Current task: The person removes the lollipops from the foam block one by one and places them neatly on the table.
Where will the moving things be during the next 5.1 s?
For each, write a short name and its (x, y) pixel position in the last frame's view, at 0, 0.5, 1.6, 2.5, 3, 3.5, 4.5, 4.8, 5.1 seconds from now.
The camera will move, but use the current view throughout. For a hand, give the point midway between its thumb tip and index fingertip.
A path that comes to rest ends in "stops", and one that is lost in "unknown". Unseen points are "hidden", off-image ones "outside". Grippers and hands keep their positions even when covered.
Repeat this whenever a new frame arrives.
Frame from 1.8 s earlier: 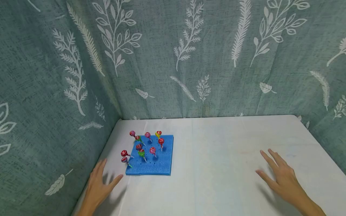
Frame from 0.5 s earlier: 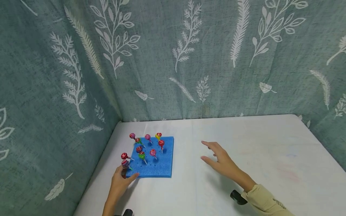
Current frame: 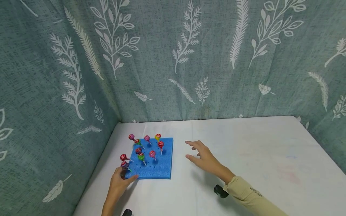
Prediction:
red lollipop: (161, 145) (161, 145) (161, 145) (161, 147) (160, 147) (160, 145) (170, 135) (174, 134) (176, 134)
right hand: (181, 148) (174, 145) (154, 146) (156, 147) (155, 146) (155, 145) (165, 135) (169, 133) (171, 133)

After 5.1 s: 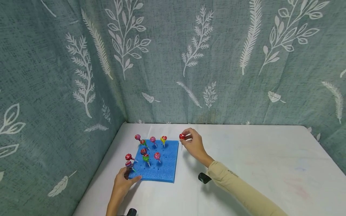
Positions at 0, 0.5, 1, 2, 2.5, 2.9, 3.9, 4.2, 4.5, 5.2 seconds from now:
red lollipop: (182, 137) (185, 136) (188, 136) (191, 137) (191, 137) (191, 137) hidden hidden (191, 138) (191, 138)
right hand: (177, 136) (180, 135) (183, 134) (185, 135) (185, 136) (186, 135) (176, 129) (170, 131) (165, 132) (158, 136)

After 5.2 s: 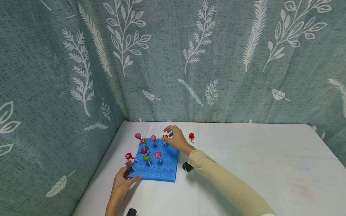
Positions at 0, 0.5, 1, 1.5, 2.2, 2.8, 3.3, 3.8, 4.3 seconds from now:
yellow lollipop: (165, 138) (164, 138) (164, 138) (165, 136) (178, 130) (188, 129) (194, 129) (198, 130) (200, 132)
right hand: (159, 135) (158, 137) (159, 138) (160, 135) (171, 129) (182, 127) (188, 127) (191, 128) (193, 130)

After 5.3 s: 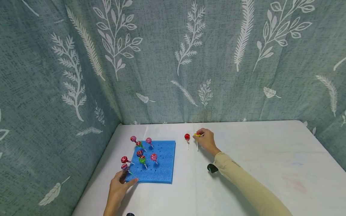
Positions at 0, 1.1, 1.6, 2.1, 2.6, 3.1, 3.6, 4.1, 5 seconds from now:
right hand: (190, 134) (191, 136) (192, 134) (190, 132) (183, 133) (174, 138) (166, 144) (160, 150) (149, 159)

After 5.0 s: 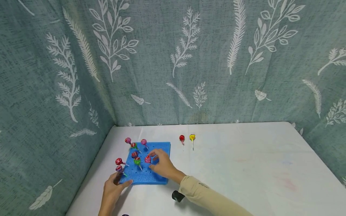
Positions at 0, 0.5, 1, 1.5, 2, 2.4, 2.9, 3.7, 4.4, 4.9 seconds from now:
pink lollipop: (148, 160) (148, 160) (151, 158) (155, 154) (164, 150) (174, 146) (181, 142) (191, 138) (196, 136) (199, 135)
right hand: (144, 160) (142, 160) (144, 158) (149, 153) (158, 150) (167, 145) (174, 142) (184, 137) (190, 134) (192, 133)

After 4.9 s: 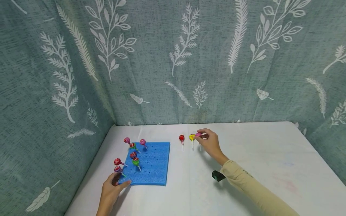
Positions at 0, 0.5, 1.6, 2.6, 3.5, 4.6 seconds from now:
right hand: (191, 134) (194, 133) (195, 134) (195, 136) (196, 132) (177, 131)

